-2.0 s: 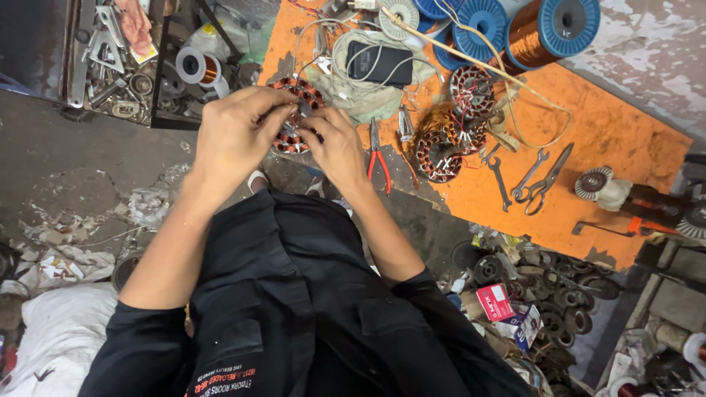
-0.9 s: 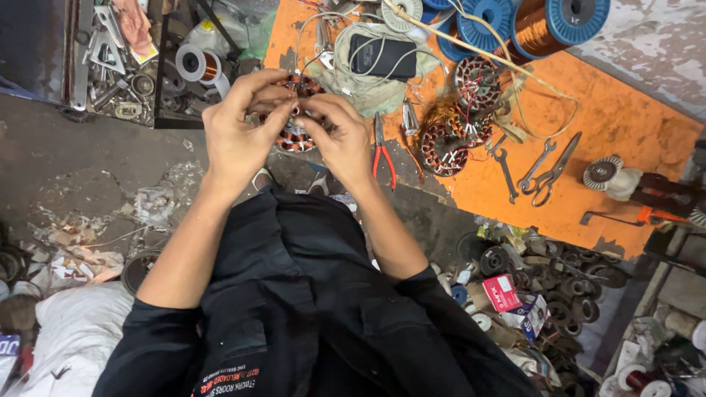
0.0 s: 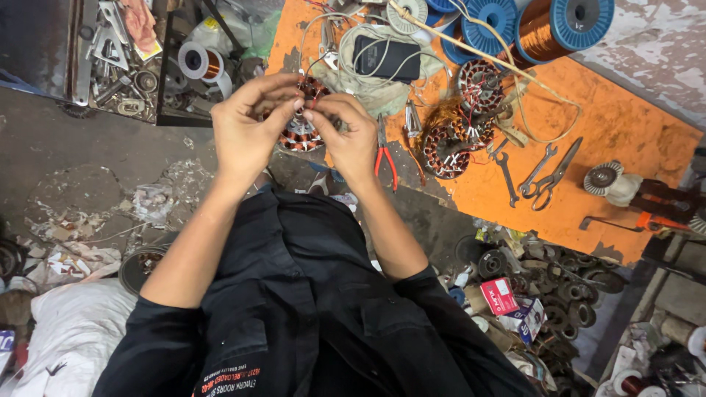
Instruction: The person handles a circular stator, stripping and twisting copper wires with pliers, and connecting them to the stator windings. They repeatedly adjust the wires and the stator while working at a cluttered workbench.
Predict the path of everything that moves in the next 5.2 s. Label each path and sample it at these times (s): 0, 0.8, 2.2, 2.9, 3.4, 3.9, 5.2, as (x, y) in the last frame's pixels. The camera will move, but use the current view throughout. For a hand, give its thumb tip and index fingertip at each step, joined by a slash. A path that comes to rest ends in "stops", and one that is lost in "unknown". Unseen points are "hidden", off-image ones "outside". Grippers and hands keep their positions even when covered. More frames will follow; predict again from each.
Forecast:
large copper-wound stator with red leads: (298, 115) (302, 112) (288, 111) (286, 111) (285, 110) (284, 111) (279, 113)
left hand: (297, 102)/(292, 76) (301, 109)/(297, 89) (308, 135)/(304, 103) (309, 132)/(304, 103) (307, 131)/(303, 101) (306, 132)/(302, 101) (301, 128)/(300, 102)
right hand: (308, 113)/(316, 105) (312, 115)/(317, 105) (332, 135)/(334, 125) (337, 130)/(338, 121) stops

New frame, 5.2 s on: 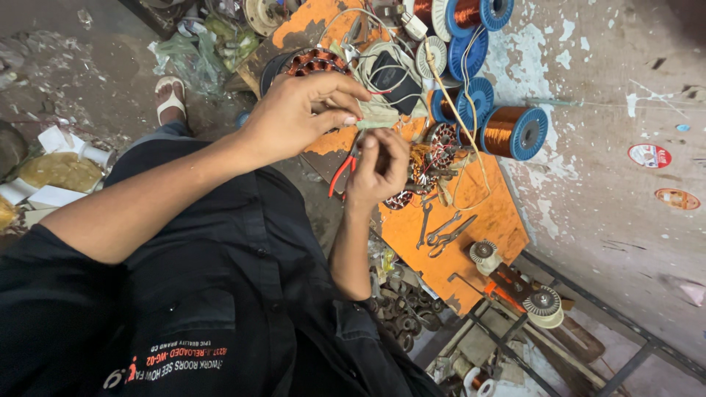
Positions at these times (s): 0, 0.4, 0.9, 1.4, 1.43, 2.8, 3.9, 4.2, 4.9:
bundle of orange wire offcuts: hidden hidden hidden hidden hidden hidden (365, 177) (354, 181) (348, 181)
left hand: (353, 117)/(366, 94) (352, 121)/(368, 92) (352, 122)/(366, 94) (330, 111)/(339, 88) (329, 111)/(338, 87) (412, 190)/(420, 177) (363, 187)/(364, 179) (362, 193)/(359, 194) (382, 190)/(380, 188)
right hand: (370, 134)/(377, 130) (359, 125)/(368, 120) (363, 129)/(372, 124) (398, 168)/(401, 162) (392, 169)/(395, 163) (384, 188)/(383, 183) (382, 194)/(387, 194) (371, 202)/(373, 203) (378, 209)/(377, 205)

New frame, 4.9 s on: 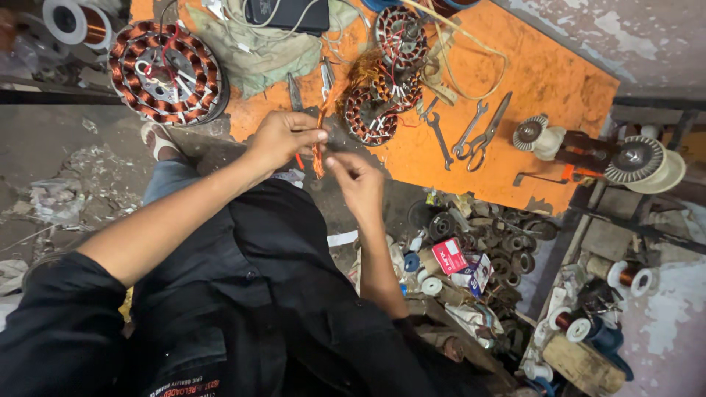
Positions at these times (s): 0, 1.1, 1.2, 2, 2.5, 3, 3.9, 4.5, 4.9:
bundle of orange wire offcuts: (319, 140) (343, 35) (341, 23) stops
thin copper wire strand: hidden (399, 150) (403, 151) (312, 150) (259, 154) (197, 145) (288, 138) (390, 130) (390, 130)
left hand: (324, 135)/(326, 133) (355, 61)/(343, 38) (365, 91)/(354, 81) (303, 166)/(294, 166) (167, 164)/(159, 148) (103, 169)/(101, 152) outside (73, 140)/(55, 119) (179, 71)/(131, 23)
right hand: (333, 158)/(333, 154) (407, 157)/(412, 155) (407, 157)/(414, 156) (317, 152)/(320, 144) (323, 129)/(329, 123) (222, 143)/(225, 133) outside (203, 2)/outside (240, 34)/(230, 22)

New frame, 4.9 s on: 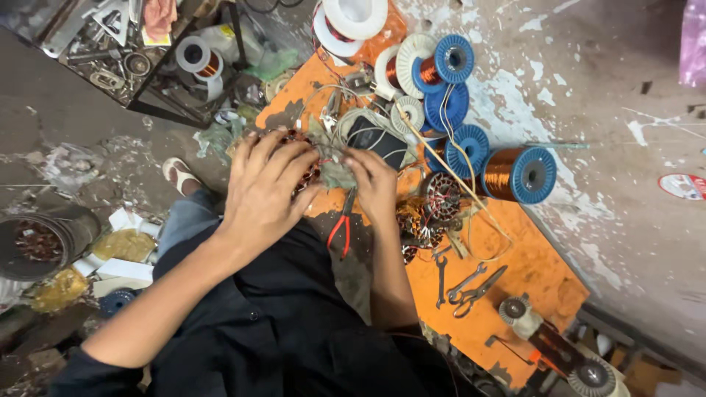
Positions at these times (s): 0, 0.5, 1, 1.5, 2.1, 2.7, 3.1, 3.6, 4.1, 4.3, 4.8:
large copper-wound stator with red leads: (285, 163) (282, 157) (280, 155) (279, 155) (280, 155) (279, 154) (278, 153) (273, 160) (265, 159) stops
left hand: (318, 186)/(312, 152) (327, 166)/(329, 150) (327, 177)/(343, 158) (332, 179)/(342, 160) (329, 187)/(337, 171) (325, 187)/(335, 172) (300, 190)/(299, 158) (309, 191)/(312, 173) (317, 198)/(318, 186) stops
right hand: (349, 159)/(347, 149) (359, 176)/(364, 169) (354, 171)/(359, 164) (355, 168)/(359, 163) (354, 185)/(354, 184) (347, 186)/(354, 180) (353, 189)/(354, 187) (350, 190)/(352, 183) (339, 192)/(343, 188) stops

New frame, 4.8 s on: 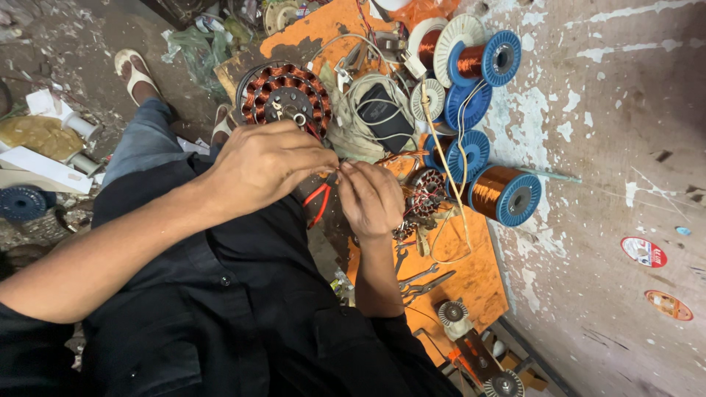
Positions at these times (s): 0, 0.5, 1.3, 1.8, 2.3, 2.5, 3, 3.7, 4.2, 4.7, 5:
left hand: (323, 171)/(331, 157) (323, 171)/(331, 158) (301, 168)/(328, 155) (302, 178)/(325, 162) (294, 179)/(320, 162) (294, 176)/(314, 161) (285, 182)/(307, 166) (283, 188)/(304, 176) (253, 171)/(263, 160) (229, 75)/(239, 68) (232, 52)/(243, 49)
right hand: (342, 165)/(351, 163) (342, 163)/(349, 164) (326, 176)/(342, 169) (316, 181)/(335, 161) (326, 174)/(333, 168) (317, 180)/(336, 165) (314, 180)/(320, 173) (316, 148)/(321, 128) (306, 146)/(299, 129) (312, 152)/(296, 128) (302, 149)/(290, 124)

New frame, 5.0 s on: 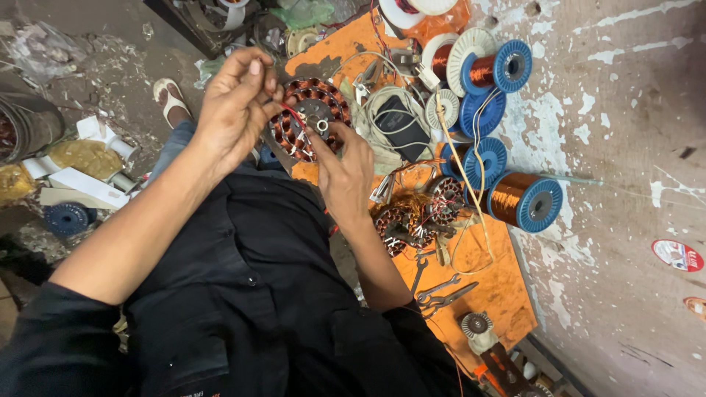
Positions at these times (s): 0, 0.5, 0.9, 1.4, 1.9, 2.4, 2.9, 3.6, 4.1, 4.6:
thin copper wire strand: (443, 340) (443, 340) (382, 248) (319, 152) (317, 150) (314, 145) (349, 124) hidden hidden hidden
left hand: (258, 64)/(268, 62) (278, 55)/(288, 57) (268, 66)/(244, 29) (290, 180)/(289, 152) (291, 177)/(276, 177) (296, 175)/(281, 160) (281, 162)/(267, 166) (250, 78)/(256, 68) (274, 61)/(296, 57) (276, 54)/(307, 61)
right hand: (320, 153)/(309, 129) (320, 153)/(301, 127) (412, 258)/(419, 262) (333, 169)/(327, 154) (338, 152)/(340, 144) (337, 154)/(339, 145) (405, 120)/(411, 108) (419, 135)/(423, 126) (359, 116)/(359, 102) (354, 103)/(353, 93)

